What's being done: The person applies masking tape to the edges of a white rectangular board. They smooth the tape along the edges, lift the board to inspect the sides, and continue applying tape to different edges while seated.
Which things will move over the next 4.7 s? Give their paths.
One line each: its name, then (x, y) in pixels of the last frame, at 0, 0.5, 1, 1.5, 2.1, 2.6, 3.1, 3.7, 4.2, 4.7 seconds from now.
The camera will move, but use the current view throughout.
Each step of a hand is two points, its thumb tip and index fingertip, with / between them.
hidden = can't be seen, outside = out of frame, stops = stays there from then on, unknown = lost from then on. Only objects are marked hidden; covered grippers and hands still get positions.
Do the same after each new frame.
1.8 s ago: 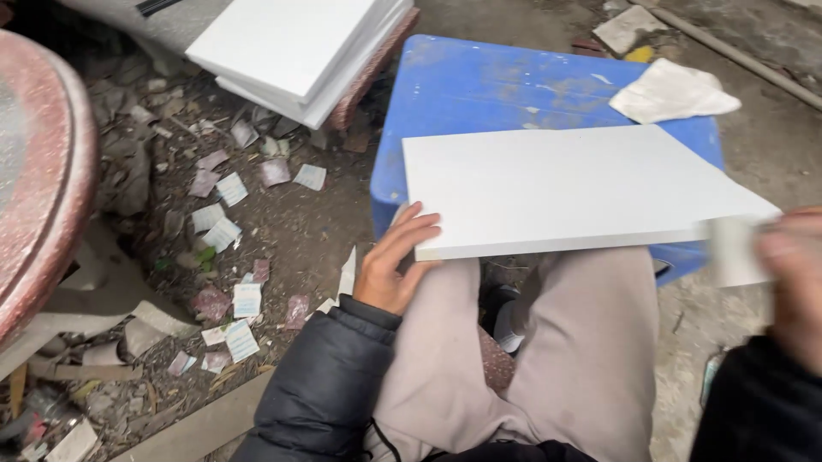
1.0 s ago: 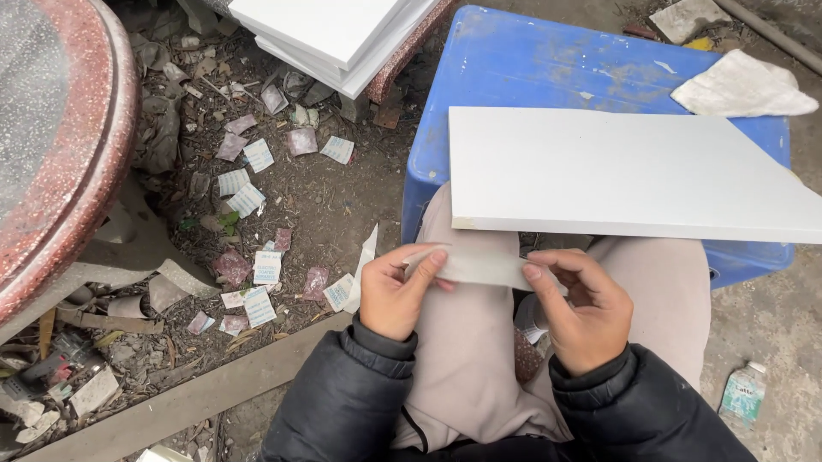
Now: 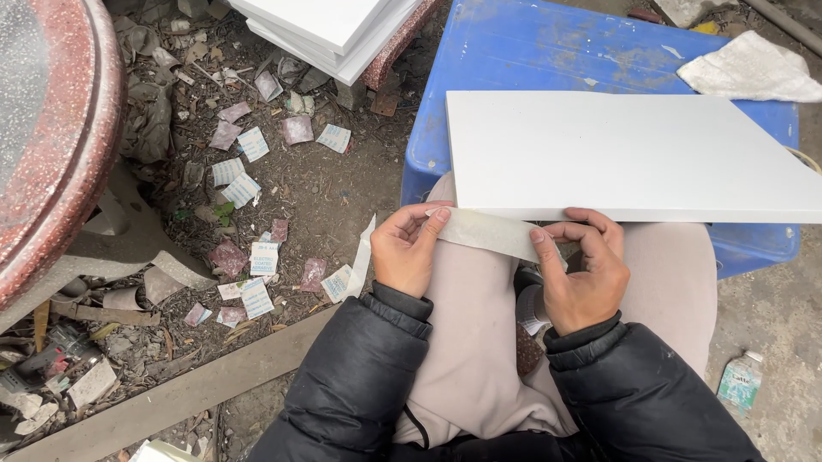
left hand: (449, 210)/(445, 207) (450, 209)/(446, 206) (450, 211)/(446, 207) (450, 210)/(446, 208) (447, 204)/(446, 204) (448, 202)/(447, 199) (455, 215)/(449, 196) (454, 211)/(449, 197) (454, 200)/(453, 200) (451, 198)/(434, 169)

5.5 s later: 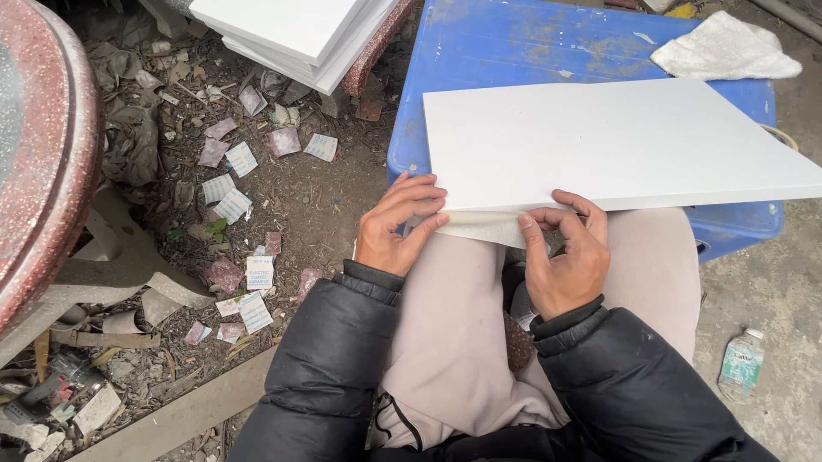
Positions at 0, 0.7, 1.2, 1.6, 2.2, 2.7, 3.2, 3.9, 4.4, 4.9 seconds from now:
right hand: (523, 217)/(531, 220) (524, 217)/(531, 218) (522, 216)/(529, 218) (524, 216)/(530, 218) (526, 217)/(531, 218) (526, 217)/(531, 219) (527, 218)/(532, 220) (520, 228)/(529, 238) (522, 212)/(533, 227) (518, 209)/(530, 224)

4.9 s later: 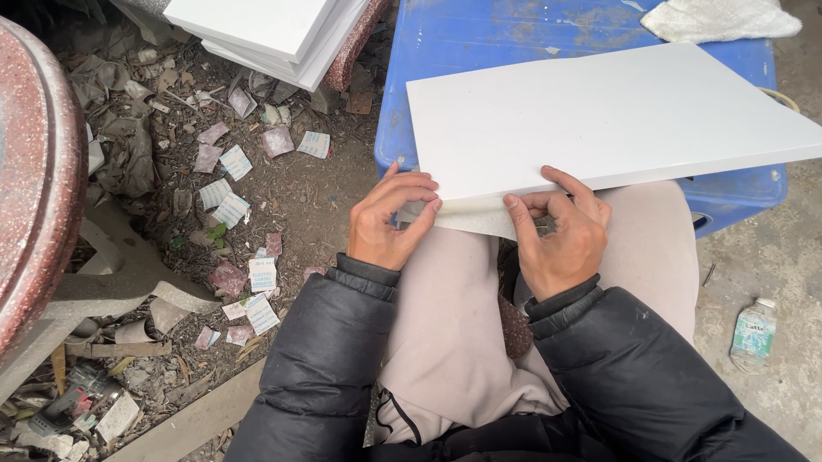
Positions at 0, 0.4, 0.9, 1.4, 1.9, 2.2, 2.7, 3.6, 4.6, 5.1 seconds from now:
strip of masking tape: (467, 214) (469, 214) (473, 214) (475, 214) (478, 215) (480, 214) (483, 213) (487, 214) (490, 213) (494, 215)
left hand: (439, 200)/(437, 200) (442, 203)/(441, 202) (448, 203)/(447, 201) (450, 200)/(451, 202) (457, 200)/(458, 202) (460, 199)/(462, 201) (467, 197)/(469, 201) (473, 197)/(475, 198) (476, 194)/(474, 198) (484, 193)/(483, 197)

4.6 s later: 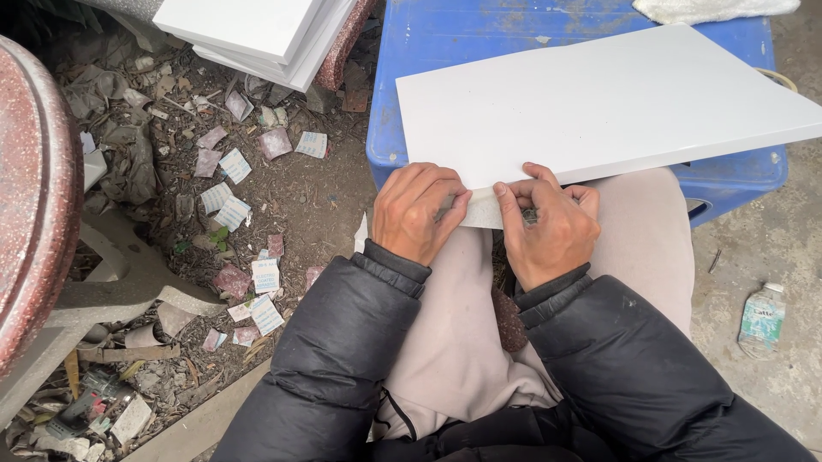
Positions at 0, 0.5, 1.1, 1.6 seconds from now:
left hand: (464, 190)/(463, 194) (473, 189)/(471, 193) (486, 188)/(485, 191) (490, 186)/(487, 190)

